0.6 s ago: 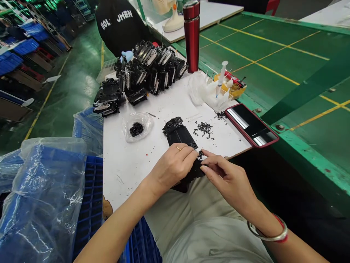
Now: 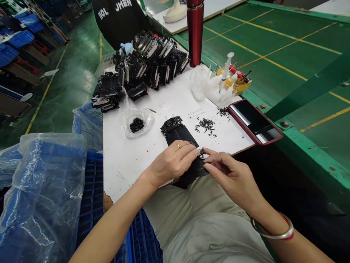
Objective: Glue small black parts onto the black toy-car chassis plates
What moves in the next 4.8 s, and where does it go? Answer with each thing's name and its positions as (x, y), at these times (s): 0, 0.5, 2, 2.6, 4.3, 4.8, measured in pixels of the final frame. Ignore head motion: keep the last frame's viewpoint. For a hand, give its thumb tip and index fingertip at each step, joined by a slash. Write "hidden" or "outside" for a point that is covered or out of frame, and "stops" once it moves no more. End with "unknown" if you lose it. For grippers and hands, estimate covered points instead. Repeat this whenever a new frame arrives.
black toy-car chassis plate: (183, 145) (181, 144) (182, 152) (175, 153) (167, 160) (162, 165)
left hand: (194, 156)/(199, 153) (194, 157)/(200, 155) (169, 158)/(167, 145) (182, 185)/(173, 167) (159, 193)/(164, 172) (154, 196)/(161, 173)
right hand: (207, 165)/(205, 163) (206, 167)/(206, 166) (206, 167)/(206, 166) (200, 172)/(199, 169) (129, 118)/(125, 119) (127, 123)/(130, 123)

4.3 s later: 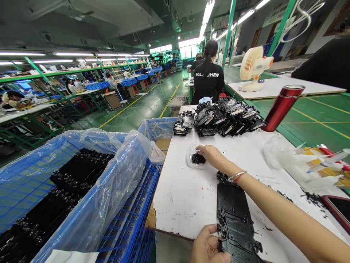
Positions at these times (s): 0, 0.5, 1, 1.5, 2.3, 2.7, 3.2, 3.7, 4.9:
black toy-car chassis plate: (235, 218) (233, 222) (232, 222) (236, 223) (231, 215) (231, 216) (232, 216) (230, 214) (228, 215)
left hand: (228, 257)/(221, 227) (227, 257)/(223, 227) (220, 253)/(218, 225) (219, 242)/(223, 220) (214, 215)/(218, 202) (215, 215)/(218, 201) (213, 212)/(219, 201) (215, 214)/(220, 204) (214, 209)/(213, 217)
right hand: (201, 152)/(196, 150) (197, 154)/(198, 155) (196, 152)/(195, 154) (205, 163)/(205, 163) (225, 207)/(222, 207) (224, 206)/(224, 210) (223, 206)/(225, 211) (228, 211)/(222, 211) (225, 216)/(223, 216)

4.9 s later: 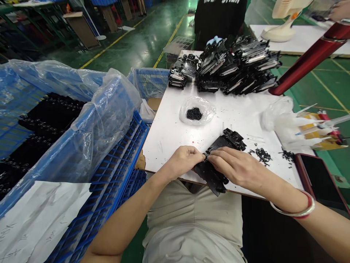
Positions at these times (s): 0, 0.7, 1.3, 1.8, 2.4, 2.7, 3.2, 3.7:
black toy-car chassis plate: (218, 161) (221, 161) (229, 155) (210, 146) (159, 138) (158, 137) (157, 137) (155, 136)
left hand: (205, 157)/(202, 162) (204, 162)/(200, 166) (202, 172)/(201, 170) (183, 170)/(184, 165) (145, 144)/(148, 146) (145, 141)/(148, 142) (140, 140)/(146, 139) (136, 138)/(144, 140)
right hand: (214, 161)/(212, 162) (237, 167)/(232, 159) (241, 199)/(237, 193) (230, 202)/(224, 195) (237, 153)/(230, 153) (214, 101)/(211, 105) (177, 67)/(178, 64) (179, 62)/(179, 58)

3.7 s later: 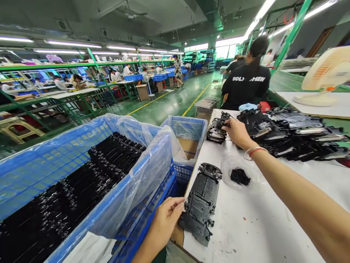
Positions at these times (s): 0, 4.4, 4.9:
black toy-car chassis plate: (221, 124) outside outside
left hand: (184, 202)/(187, 201) outside outside

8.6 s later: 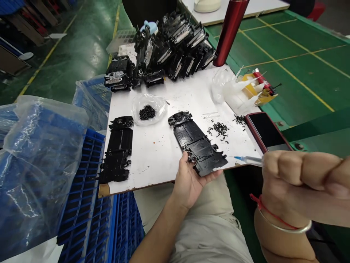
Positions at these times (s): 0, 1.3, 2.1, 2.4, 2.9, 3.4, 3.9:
glue syringe with blue tip: hidden (243, 159) (241, 148) (239, 148) (296, 135) (297, 58) (265, 73)
left hand: (185, 150)/(204, 148) (194, 146)/(211, 143) (194, 146)/(210, 143) (193, 145)/(209, 143) (194, 144)/(209, 143) (207, 173)/(181, 154) (198, 171)/(171, 155)

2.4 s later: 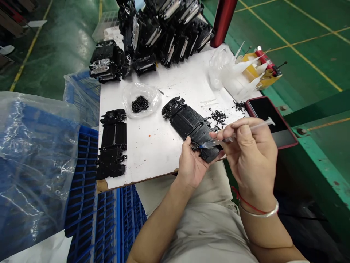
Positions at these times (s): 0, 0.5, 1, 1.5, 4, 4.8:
black toy-car chassis plate: (191, 129) (196, 132) (190, 137) (186, 136) (175, 136) (186, 135)
glue syringe with blue tip: (238, 135) (304, 117) (310, 22) (270, 46) stops
left hand: (190, 135)/(206, 132) (190, 135)/(206, 133) (204, 164)/(178, 146) (195, 162)/(168, 147) (188, 175)/(189, 175) (178, 165)/(186, 164)
right hand: (244, 126)/(235, 127) (339, 98)/(327, 101) (309, 14)/(294, 22) (274, 57)/(287, 45) (192, 170)/(196, 178) (206, 163)/(207, 157)

